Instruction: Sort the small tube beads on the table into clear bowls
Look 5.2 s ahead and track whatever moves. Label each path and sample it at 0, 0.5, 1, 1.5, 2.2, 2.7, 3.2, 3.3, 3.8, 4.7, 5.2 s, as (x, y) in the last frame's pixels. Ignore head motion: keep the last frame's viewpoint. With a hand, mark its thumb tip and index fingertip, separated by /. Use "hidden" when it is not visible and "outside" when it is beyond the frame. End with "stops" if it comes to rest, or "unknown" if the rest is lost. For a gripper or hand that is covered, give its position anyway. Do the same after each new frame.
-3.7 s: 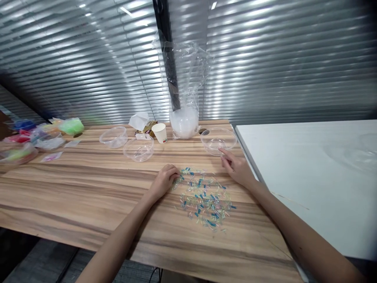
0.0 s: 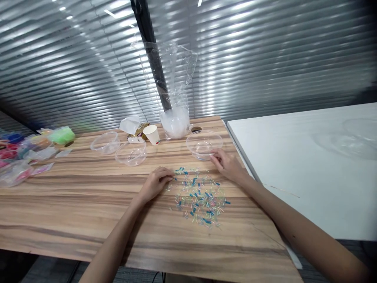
small blue tube bead: hidden hidden hidden (184, 170) (188, 170) (189, 164) (199, 148) (201, 147) (203, 152) (203, 152) hidden
left hand: (172, 177)/(176, 177) (178, 175)/(180, 179) (182, 172)/(184, 174) (186, 172)/(189, 170) (189, 171)/(191, 174) (191, 164)/(190, 169) (197, 149)/(200, 152) (200, 147)/(203, 150) (178, 155)/(179, 158) (174, 167)/(177, 170) (178, 165)/(182, 166)

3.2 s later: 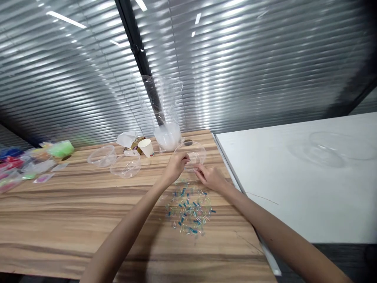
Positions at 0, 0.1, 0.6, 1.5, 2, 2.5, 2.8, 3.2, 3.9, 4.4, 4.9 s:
left hand: (187, 161)/(189, 163) (190, 159)/(193, 162) (170, 167)/(171, 170) (166, 179)/(169, 182) (170, 177)/(174, 177) (172, 178)/(176, 179) (171, 179)/(175, 180) (167, 180)/(172, 179) (167, 178)/(171, 178) (166, 175)/(166, 175) (168, 174)/(166, 172)

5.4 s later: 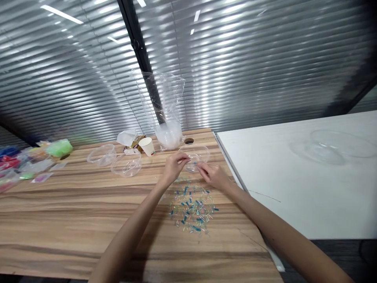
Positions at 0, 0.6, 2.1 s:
left hand: (190, 159)/(189, 160) (178, 176)/(179, 177) (175, 165)/(175, 166)

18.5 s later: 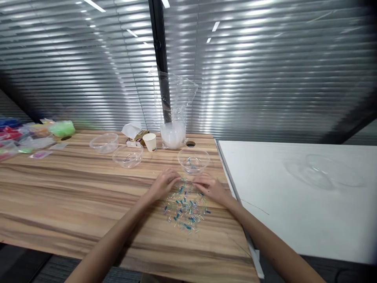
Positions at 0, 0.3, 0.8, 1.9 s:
right hand: (195, 184)/(190, 185) (184, 193)/(181, 189) (182, 193)/(178, 192) (185, 189)/(181, 192)

